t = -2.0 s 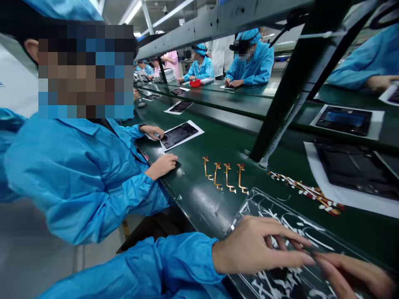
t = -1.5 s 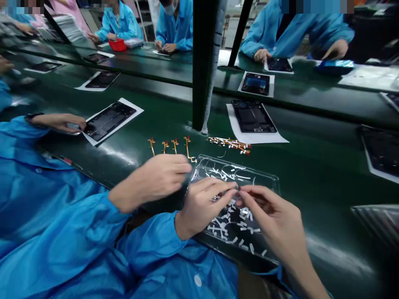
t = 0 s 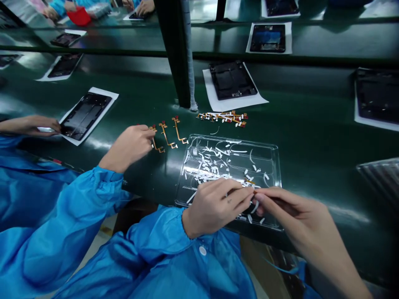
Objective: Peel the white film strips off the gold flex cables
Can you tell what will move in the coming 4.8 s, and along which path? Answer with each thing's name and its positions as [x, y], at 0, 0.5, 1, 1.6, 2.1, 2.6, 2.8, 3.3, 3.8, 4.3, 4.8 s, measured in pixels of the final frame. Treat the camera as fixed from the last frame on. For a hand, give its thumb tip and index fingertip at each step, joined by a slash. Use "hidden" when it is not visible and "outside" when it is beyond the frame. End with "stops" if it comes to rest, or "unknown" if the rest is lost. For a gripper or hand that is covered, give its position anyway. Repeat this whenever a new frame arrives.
gold flex cable: [252, 186] [249, 189] [246, 186] [248, 182] [250, 178] [249, 177] [245, 174] [242, 170] [240, 169] stops
left hand: [251, 198]/[254, 194] [242, 185]/[245, 179] [242, 186]/[242, 179] [223, 173]/[227, 171] [245, 183]/[246, 182] [245, 181]/[245, 180] [246, 181]/[243, 181] [240, 176]/[239, 175] [239, 174]/[235, 176] [239, 173]/[239, 172] [237, 173]/[241, 178]
right hand: [257, 197]/[250, 195] [257, 195]/[251, 196] [248, 196]/[244, 190] unknown

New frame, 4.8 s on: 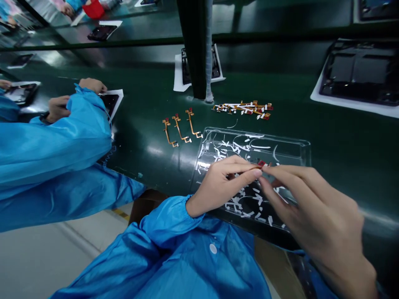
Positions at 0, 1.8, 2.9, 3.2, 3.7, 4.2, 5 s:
gold flex cable: [262, 165] [221, 173] [160, 136] stops
gold flex cable: hidden hidden hidden hidden hidden [247, 113] [239, 164]
left hand: [261, 172]/[265, 178] [207, 170]/[211, 175] [159, 164]/[166, 162] [175, 169]/[182, 169] [183, 169]/[190, 168] [188, 168]/[194, 167] [233, 165]/[233, 159]

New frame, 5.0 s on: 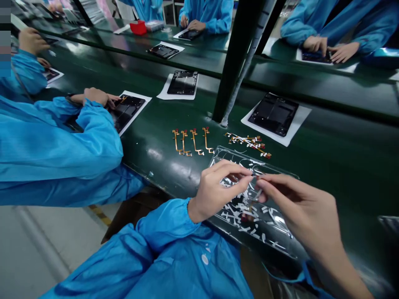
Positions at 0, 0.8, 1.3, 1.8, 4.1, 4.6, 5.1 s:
gold flex cable: [254, 179] [248, 188] [252, 176] [252, 176] hidden [266, 192] [260, 185]
left hand: [250, 178]/[250, 173] [243, 185]/[246, 184] [249, 176]/[252, 175] [249, 176]/[249, 175] [247, 179]/[249, 177] [267, 194]/[266, 193] [258, 185]/[258, 186]
right hand: [261, 182]/[258, 181] [253, 197]/[249, 195] [256, 183]/[252, 181] [253, 180]/[251, 179] unknown

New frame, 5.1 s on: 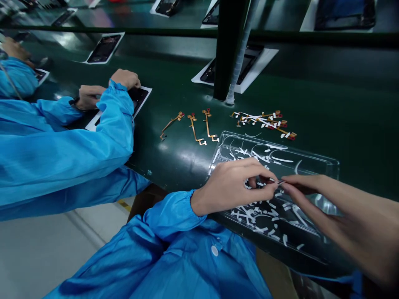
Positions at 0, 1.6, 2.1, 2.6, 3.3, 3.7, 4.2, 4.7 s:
gold flex cable: [279, 183] [272, 171] [266, 171] [203, 147] [177, 141] stops
gold flex cable: hidden hidden hidden hidden hidden [247, 120] [252, 134] [263, 162]
left hand: [277, 185]/[277, 184] [274, 179]/[278, 150] [258, 174]/[272, 144] [192, 162]/[204, 138] [170, 161]/[176, 161] [184, 165]/[190, 165] [192, 164]/[197, 165] [261, 167]/[260, 160]
right hand: [289, 197]/[285, 183] [277, 189]/[279, 177] unknown

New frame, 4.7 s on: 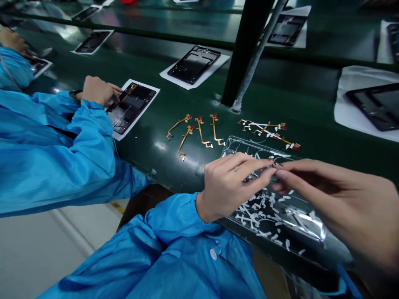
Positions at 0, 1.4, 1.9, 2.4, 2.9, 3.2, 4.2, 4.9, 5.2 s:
gold flex cable: [276, 166] [268, 177] [273, 177] [278, 177] [279, 176] [275, 182] [267, 173] [275, 184] [273, 186]
left hand: [275, 170]/[273, 164] [266, 172]/[265, 170] [254, 176]/[257, 175] [269, 170]/[277, 164] [276, 178]/[273, 175] [272, 183]/[270, 183] [252, 160]/[259, 156] [266, 184]/[271, 182] [261, 183]/[268, 181]

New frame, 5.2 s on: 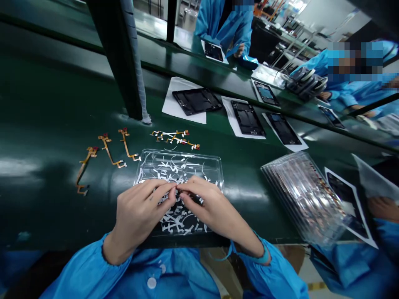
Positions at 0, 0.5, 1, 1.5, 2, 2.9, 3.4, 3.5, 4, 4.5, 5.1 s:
gold flex cable: [178, 189] [225, 188] [190, 201] [183, 189] [175, 184] [182, 179] [177, 182] [178, 183] [180, 185] [184, 181] [182, 180]
left hand: [170, 190]/[173, 187] [170, 186]/[166, 191] [185, 201]/[188, 197] [178, 190]/[178, 180] [179, 184]/[168, 173] [181, 180]/[175, 164] [182, 185]/[178, 164] [181, 185]/[178, 164] [180, 188]/[180, 166] [181, 183]/[178, 168] [178, 182]/[178, 174]
right hand: [183, 196]/[172, 193] [230, 196]/[223, 176] [197, 207]/[186, 183] [189, 192]/[187, 196] [182, 188]/[182, 192] [184, 178]/[185, 182] [183, 182]/[186, 187] [183, 183]/[186, 189] [184, 184]/[187, 190] [198, 180]/[194, 182] [186, 183]/[184, 181]

